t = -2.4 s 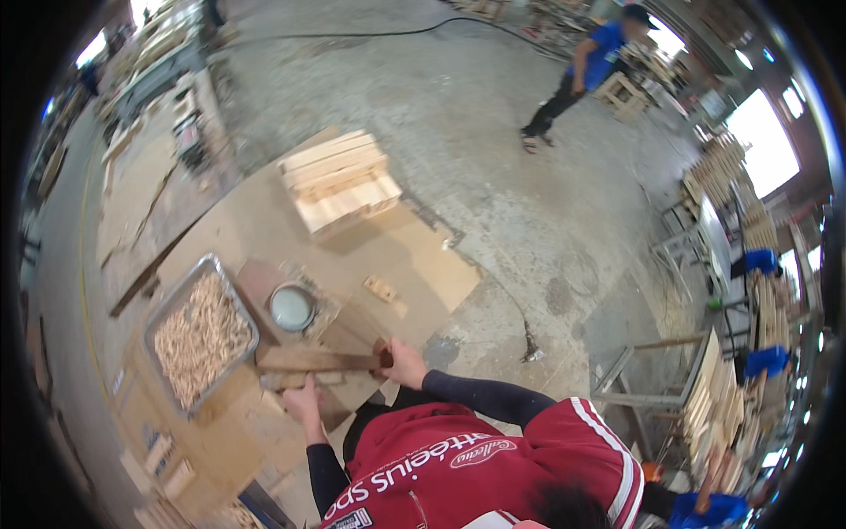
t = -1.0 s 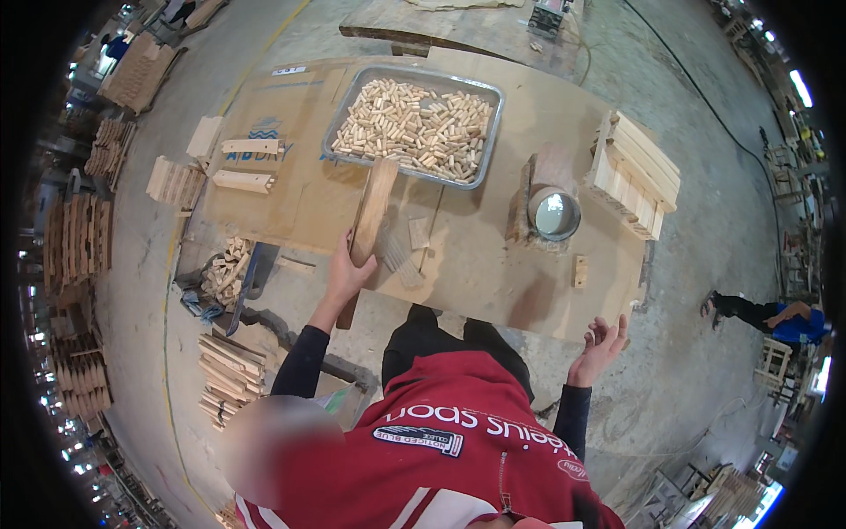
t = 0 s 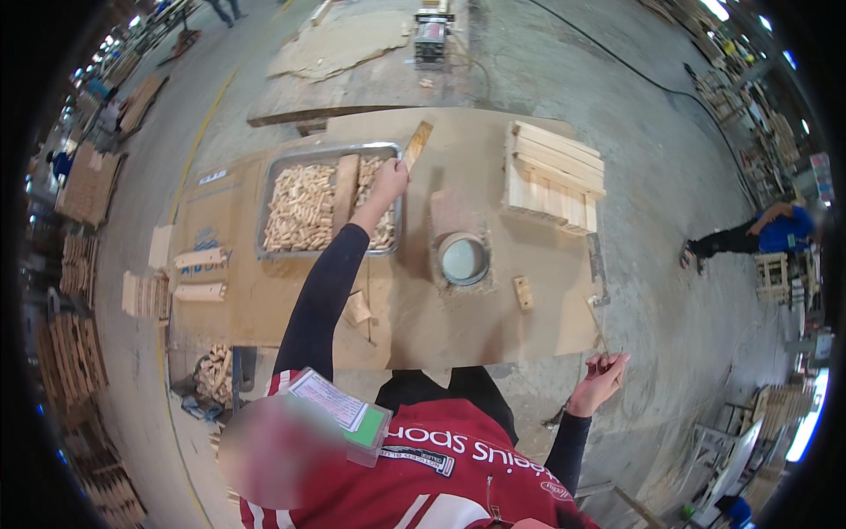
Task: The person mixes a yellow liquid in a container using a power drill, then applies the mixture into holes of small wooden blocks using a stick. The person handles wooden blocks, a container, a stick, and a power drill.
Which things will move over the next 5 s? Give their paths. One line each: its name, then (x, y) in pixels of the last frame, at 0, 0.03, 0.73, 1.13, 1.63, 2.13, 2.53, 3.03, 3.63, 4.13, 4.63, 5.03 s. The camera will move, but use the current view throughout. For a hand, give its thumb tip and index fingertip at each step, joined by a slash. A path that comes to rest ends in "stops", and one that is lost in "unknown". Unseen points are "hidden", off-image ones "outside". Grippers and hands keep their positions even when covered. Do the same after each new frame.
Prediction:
short flat wooden strip: (415, 148) (423, 145) (442, 158) stops
thin glue stick: (599, 333) (602, 332) (618, 333) (606, 340) (580, 354) (519, 370) (519, 328) (517, 271) (512, 287) (497, 309) (508, 288) (507, 289)
pair of drilled wooden blocks: (558, 173) (558, 173) (554, 172) (577, 188) (563, 275) (490, 322) (416, 334) (406, 287) (429, 251) (430, 251) (432, 246) (432, 240)
left hand: (406, 160)/(407, 170) (409, 159)/(407, 167) (560, 185)/(570, 163) (584, 196)/(588, 166) (565, 302)/(548, 270) (512, 356)/(494, 310) (443, 342)/(431, 322) (430, 297)/(419, 266) (459, 233)/(447, 209) (462, 228)/(444, 215) (464, 231)/(446, 220) (462, 229)/(444, 212)
right hand: (630, 357)/(609, 358) (629, 358)/(610, 358) (634, 357)/(623, 353) (644, 343)/(637, 327) (586, 320)/(596, 290) (502, 351)/(502, 330) (558, 333)/(538, 299) (502, 268)/(504, 262) (496, 280)/(504, 279) (484, 298)/(488, 299) (497, 285)/(497, 277) (502, 290)/(495, 283)

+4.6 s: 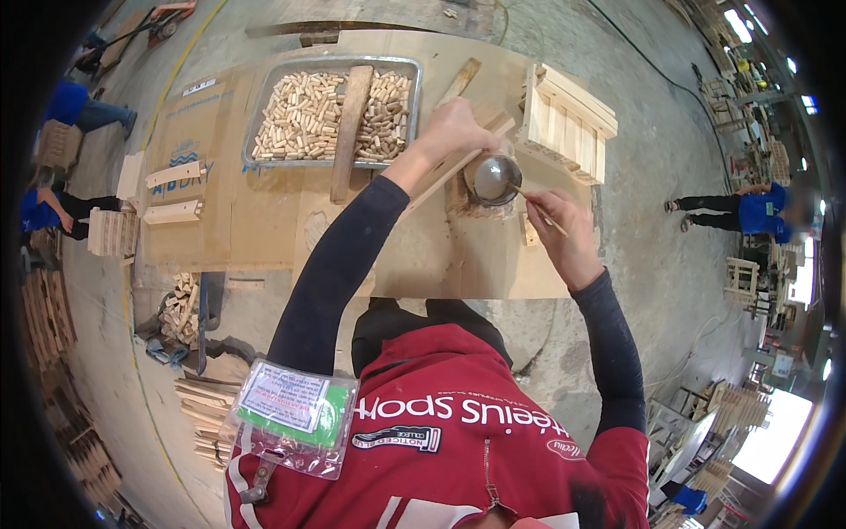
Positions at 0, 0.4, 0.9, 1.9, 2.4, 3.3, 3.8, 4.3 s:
thin glue stick: (542, 212) (545, 211) (540, 217) (543, 201) (545, 210) (553, 212) (513, 237) (503, 236)
pair of drilled wooden blocks: (456, 161) (456, 156) (459, 157) (458, 155) (456, 158) (444, 150) (434, 149) (433, 150)
left hand: (496, 149)/(473, 137) (494, 147)/(471, 129) (494, 144)/(472, 138) (496, 149)/(472, 124) (494, 144)/(473, 132) (484, 137)/(475, 124) (472, 136)/(463, 123) (473, 136)/(464, 122)
right hand: (532, 207)/(532, 199) (539, 211)/(532, 204) (520, 209)/(521, 207) (526, 194)/(530, 195) (531, 211)/(525, 204) (558, 210)/(546, 202) (522, 232)/(508, 225) (511, 230)/(495, 223)

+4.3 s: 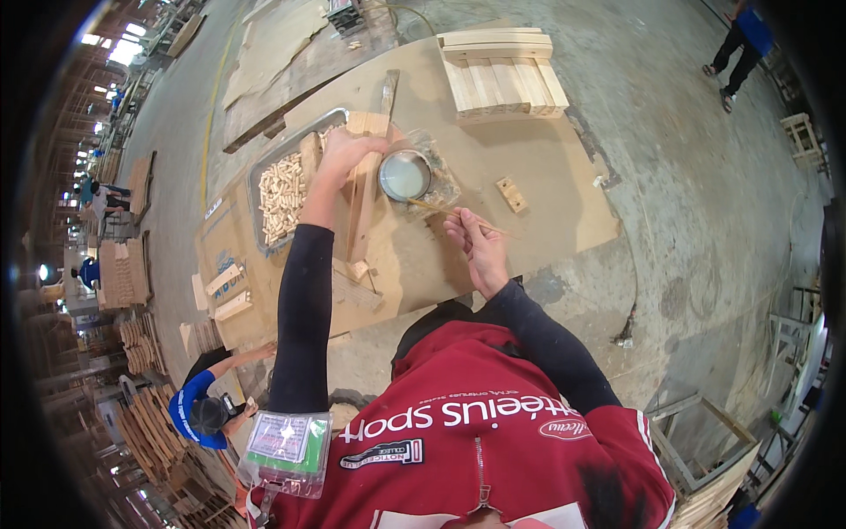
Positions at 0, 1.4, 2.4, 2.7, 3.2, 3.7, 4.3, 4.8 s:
thin glue stick: (465, 218) (467, 203) (451, 174) (432, 204) (420, 204) (410, 203) (394, 208) (393, 214)
pair of drilled wooden blocks: (362, 179) (374, 262) (388, 267) (386, 271) (379, 274) (376, 272) (376, 263) (374, 262)
left hand: (385, 147)/(379, 138) (397, 267)/(382, 253) (404, 280)/(387, 253) (405, 281)/(387, 257) (399, 281)/(378, 258) (394, 277)/(376, 257) (395, 271)/(371, 249) (391, 270)/(370, 249)
right hand: (468, 209)/(455, 209) (440, 201)/(442, 197) (445, 165)/(450, 170) (410, 219)/(422, 207) (397, 225)/(407, 213) (387, 220)/(400, 211) (373, 231)/(383, 220) (368, 238)/(379, 225)

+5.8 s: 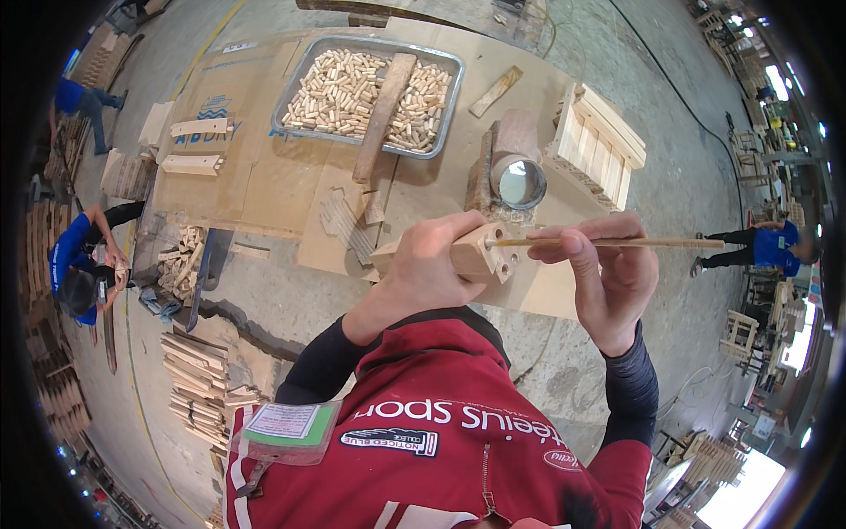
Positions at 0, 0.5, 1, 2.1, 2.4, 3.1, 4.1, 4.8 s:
thin glue stick: (605, 242) (627, 248) (615, 238) (504, 240) (513, 221) (561, 225) (567, 216) (584, 211)
pair of drilled wooden blocks: (478, 254) (475, 251) (481, 257) (462, 261) (472, 254) (462, 240) (464, 241) (460, 250)
left hand: (489, 270)/(488, 239) (489, 268)/(487, 237) (498, 273)/(496, 240) (443, 235)/(459, 233) (463, 271)/(465, 217) (487, 253)/(475, 222) (477, 261)/(480, 225) (470, 269)/(477, 232)
right hand: (559, 240)/(566, 233) (587, 240)/(593, 231) (563, 234)/(570, 230) (511, 242)/(494, 221) (518, 220)/(503, 199) (547, 217)/(549, 211) (573, 212)/(564, 211) (578, 208)/(576, 204)

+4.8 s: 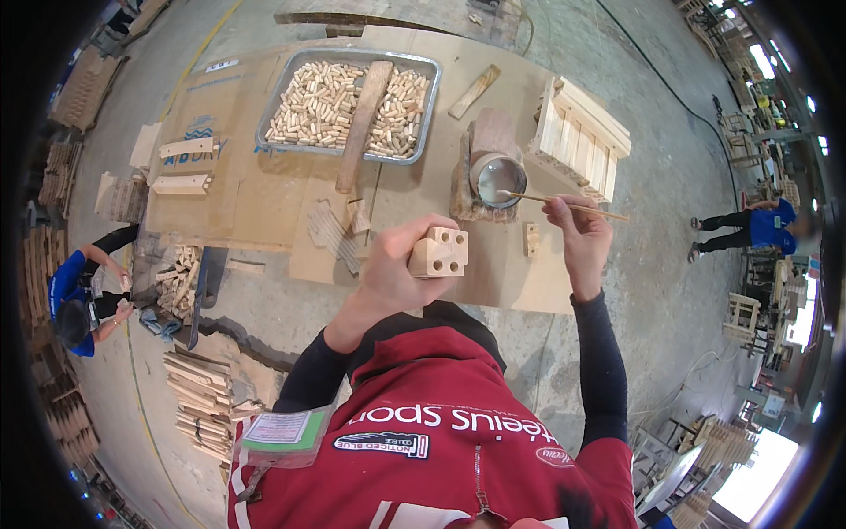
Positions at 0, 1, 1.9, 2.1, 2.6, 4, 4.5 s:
thin glue stick: (566, 204) (549, 205) (580, 253) (581, 253) (585, 252) (589, 268) (582, 264)
right hand: (558, 201)/(557, 197) (556, 204)/(546, 204) (552, 251)/(564, 243) (549, 251)/(562, 243) (558, 248)/(569, 241) (558, 263)/(574, 255) (538, 263)/(553, 255)

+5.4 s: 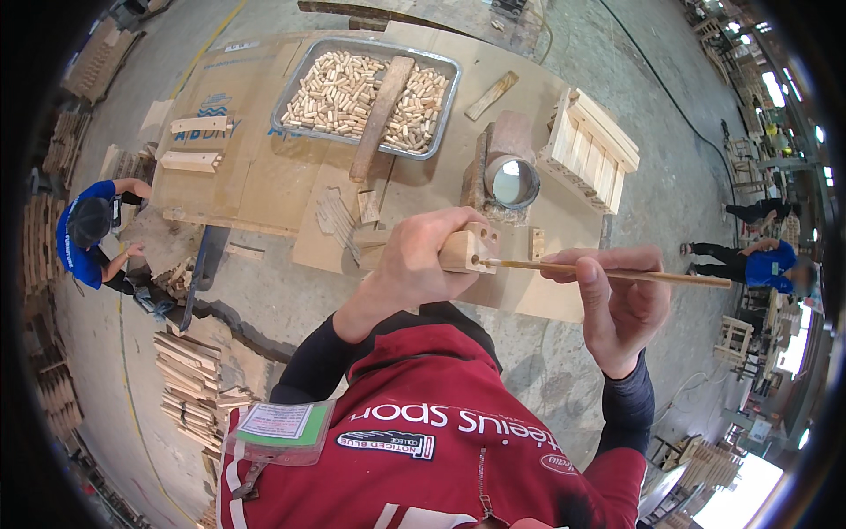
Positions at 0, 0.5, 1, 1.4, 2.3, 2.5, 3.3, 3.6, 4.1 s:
thin glue stick: (608, 272) (598, 266) (615, 276) (592, 274) (584, 240) (575, 220) (588, 258) (595, 279) (608, 301)
pair of drilled wooden blocks: (467, 249) (466, 251) (461, 247) (445, 243) (264, 190) (249, 189) (289, 173) stops
pair of drilled wooden blocks: (603, 134) (603, 134) (603, 134) (603, 134) (603, 134) (603, 134) (603, 134) (603, 134) (598, 150)
left hand: (478, 264)/(483, 230) (481, 263)/(484, 230) (477, 264)/(478, 229) (456, 262)/(460, 225) (281, 179)/(258, 162) (272, 171)/(247, 153) (596, 120)/(608, 109) (606, 143)/(619, 135) (600, 172)/(614, 158)
right hand: (571, 266)/(584, 262) (550, 261)/(562, 255) (587, 271)/(599, 264) (589, 266)/(592, 260) (590, 235)/(589, 236) (562, 214)/(563, 216) (579, 262)/(582, 245) (590, 285)/(593, 274) (602, 297)/(604, 289)

